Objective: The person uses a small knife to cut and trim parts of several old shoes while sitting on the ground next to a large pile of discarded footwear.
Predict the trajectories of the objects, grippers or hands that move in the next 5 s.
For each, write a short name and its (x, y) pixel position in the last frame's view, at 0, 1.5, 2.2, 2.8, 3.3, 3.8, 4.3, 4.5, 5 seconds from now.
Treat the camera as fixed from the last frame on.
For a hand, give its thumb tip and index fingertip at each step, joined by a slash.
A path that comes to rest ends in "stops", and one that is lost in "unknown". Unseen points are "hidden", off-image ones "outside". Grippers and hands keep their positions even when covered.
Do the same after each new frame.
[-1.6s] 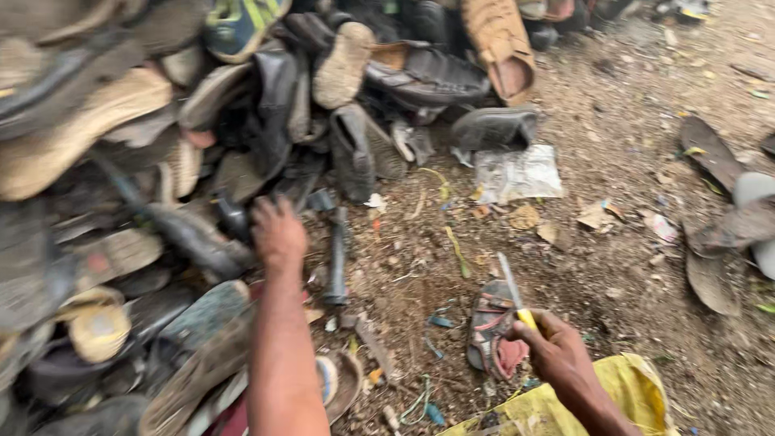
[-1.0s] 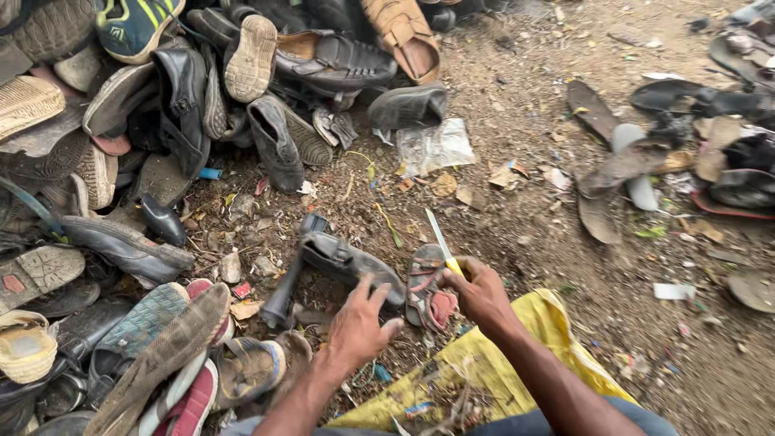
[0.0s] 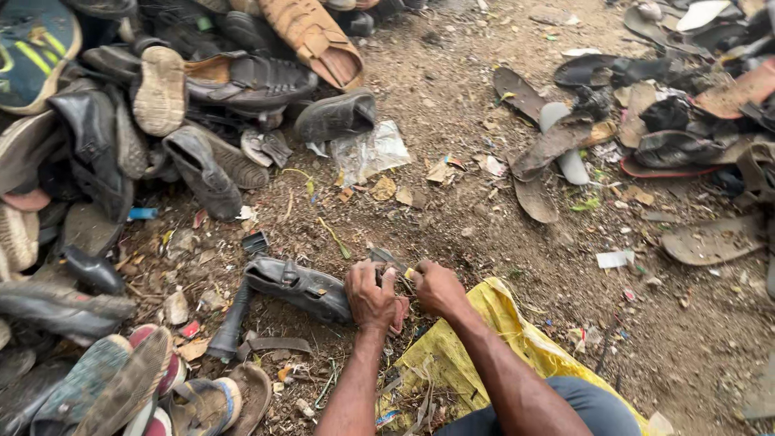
yellow-handled knife: (414, 276) (401, 286) (409, 286) (409, 304) (411, 284) (400, 279) (381, 272) (388, 295) (383, 302)
left hand: (390, 269)/(377, 266) (387, 270)/(381, 273) (393, 277)/(387, 279) (385, 273)/(383, 279) (395, 277)/(379, 278) (378, 274)/(370, 279) (374, 277)/(370, 276) (369, 275)/(365, 271) (364, 279)/(364, 280)
right hand: (412, 270)/(419, 276) (404, 280)/(409, 294) (411, 293)/(416, 303) (408, 304)/(414, 310) (413, 280)/(418, 283) (411, 289)/(411, 289) (394, 291)/(388, 278) (397, 315)/(397, 291) (395, 316)/(390, 299)

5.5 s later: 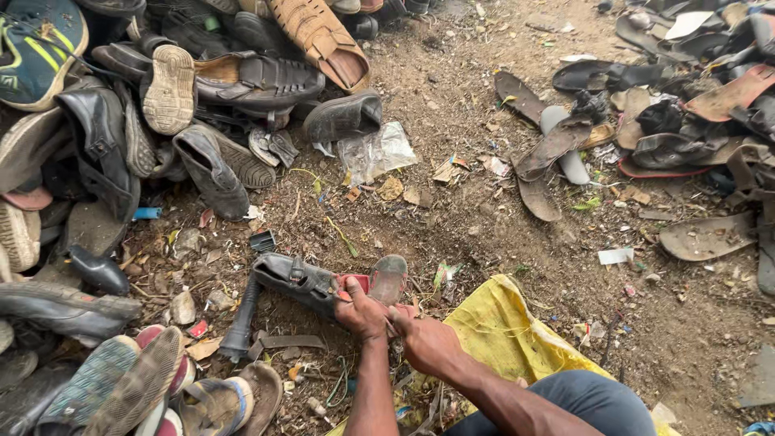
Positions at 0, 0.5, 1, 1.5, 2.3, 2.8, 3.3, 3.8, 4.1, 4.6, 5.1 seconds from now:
yellow-handled knife: (392, 327) (420, 230) (404, 305) (399, 306) (399, 348) (444, 300) (401, 273) (393, 280) (394, 284) (393, 302) (393, 299)
small grey and red sandal: (386, 288) (390, 276) (385, 282) (379, 279) (399, 290) (402, 279) (396, 263) (403, 275) (408, 270) (403, 272) (398, 274)
red sandal strap piece: (351, 285) (328, 255) stops
left hand: (353, 277)/(359, 277) (413, 290)/(365, 254) (383, 290)/(362, 268) (384, 288)/(382, 292) (368, 282)/(373, 285) (395, 303)/(383, 300) (390, 286)/(384, 288) (374, 276)/(371, 278) (378, 268)/(374, 269) (381, 274)/(377, 272) (405, 265)/(389, 253)
right hand: (398, 320)/(390, 307) (428, 250)/(427, 226) (407, 310)/(411, 309) (395, 302)/(401, 310) (400, 349)/(412, 355) (453, 309)/(460, 310) (410, 285)/(419, 290) (399, 283)/(400, 288) (397, 287)/(399, 293) (402, 308)/(408, 317) (400, 305)/(402, 316)

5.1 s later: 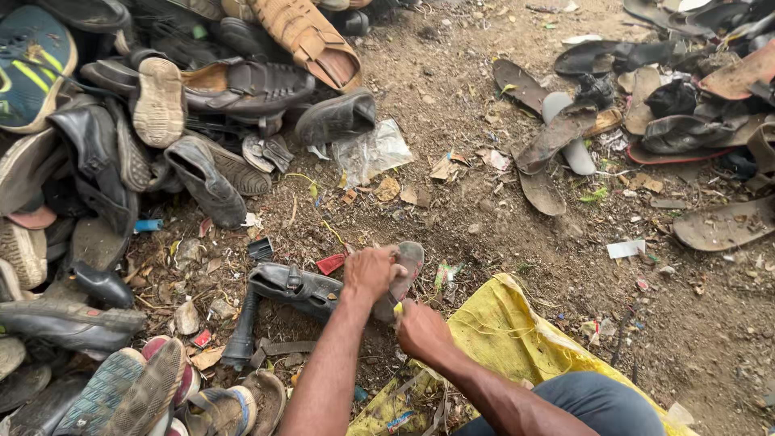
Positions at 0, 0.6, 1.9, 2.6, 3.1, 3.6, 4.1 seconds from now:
yellow-handled knife: (396, 305) (395, 319) (563, 216) (483, 193) (434, 226) (393, 254) (405, 247)
small grey and red sandal: (401, 279) (400, 281) (396, 291) (341, 341) hidden hidden hidden
black leather buckle shoe: (297, 291) (297, 291) (297, 291) (297, 291) (297, 291) (320, 321) (326, 300)
left hand: (407, 270)/(392, 258) (409, 275)/(382, 261) (366, 309)/(356, 306) (346, 367)/(331, 349) outside (292, 310)/(294, 303) (318, 339)/(311, 351)
right hand: (403, 311)/(406, 322) (399, 328)/(408, 336) (496, 230)/(515, 224) (451, 224)/(467, 223) (410, 262)/(426, 260) (403, 276)/(406, 298) (424, 274)/(421, 291)

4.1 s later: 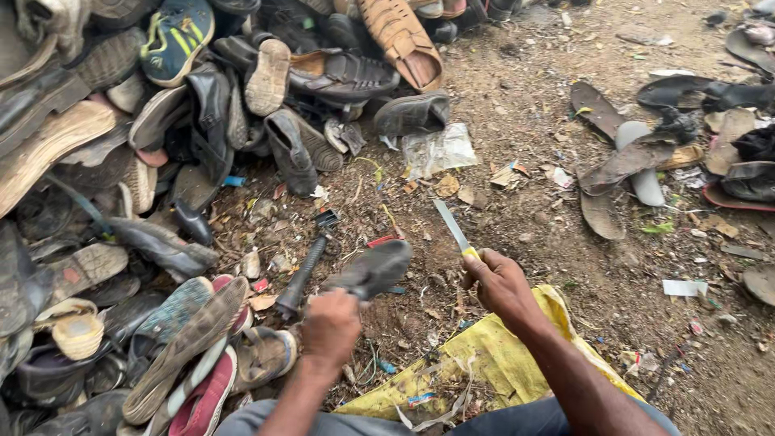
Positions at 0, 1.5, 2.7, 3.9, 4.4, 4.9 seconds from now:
yellow-handled knife: (458, 233) (403, 302) (408, 301) (402, 321) (401, 349) (399, 363)
black leather buckle shoe: (369, 274) (399, 288) (386, 270) (389, 283) stops
left hand: (361, 302)/(353, 310) (384, 297)/(380, 312) (374, 280)/(368, 290) (387, 287)/(380, 298) (386, 283)/(375, 295) (387, 281)/(371, 300)
right hand: (470, 260)/(465, 276) (414, 329)/(423, 339) (415, 319)/(416, 332) (405, 328)/(409, 341) (404, 354)/(411, 359) (395, 370)/(406, 369)

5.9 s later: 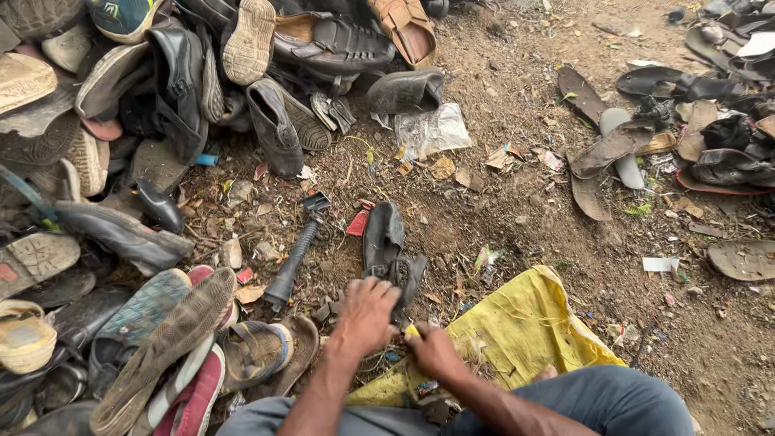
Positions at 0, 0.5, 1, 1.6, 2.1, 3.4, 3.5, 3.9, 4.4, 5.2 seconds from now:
yellow-handled knife: (409, 328) (453, 297) (452, 296) (433, 316) (417, 322) (425, 295) (423, 300) (411, 318) (405, 310) (394, 327)
black leather buckle shoe: (387, 257) (389, 261) (388, 259) (382, 254) (376, 256) (362, 294) (359, 297) (365, 290) (368, 285) (371, 280)
left hand: (389, 316)/(394, 294) (441, 279)/(438, 283) (444, 286)/(437, 278) (421, 274)/(422, 274) (408, 263)/(411, 260) (406, 270)/(398, 271) (399, 270)/(390, 286) (399, 263)/(390, 276) (385, 258)/(383, 274) (368, 248)/(375, 254)
right hand: (407, 333)/(402, 340) (454, 300)/(457, 312) (454, 304)/(460, 311) (433, 320)/(440, 328) (417, 336)/(418, 349) (430, 299)/(432, 317) (423, 303)/(425, 321) (414, 327)/(414, 327) (408, 333)/(412, 342) (392, 345)/(391, 341)

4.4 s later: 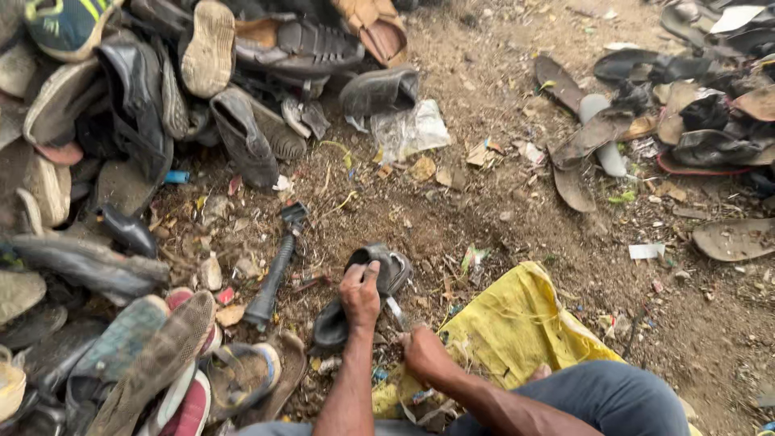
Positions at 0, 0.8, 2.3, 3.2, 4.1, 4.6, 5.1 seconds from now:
yellow-handled knife: (397, 314) (386, 332) (400, 305) (388, 349) (402, 330) (401, 311) (431, 267)
black leather buckle shoe: (357, 292) (360, 286) (368, 279) (363, 276) (365, 286) (368, 283) (355, 264)
left hand: (373, 263)/(372, 279) (355, 253)/(363, 259) (389, 279)/(373, 289) (380, 269)/(364, 280) (353, 275)/(331, 281) (398, 351)/(393, 312) (412, 286)/(412, 275)
right hand: (401, 337)/(406, 346) (386, 351)/(385, 347) (401, 304)/(409, 320) (386, 351)/(391, 365) (400, 332)/(400, 345) (401, 329)/(409, 336) (446, 283)/(445, 281)

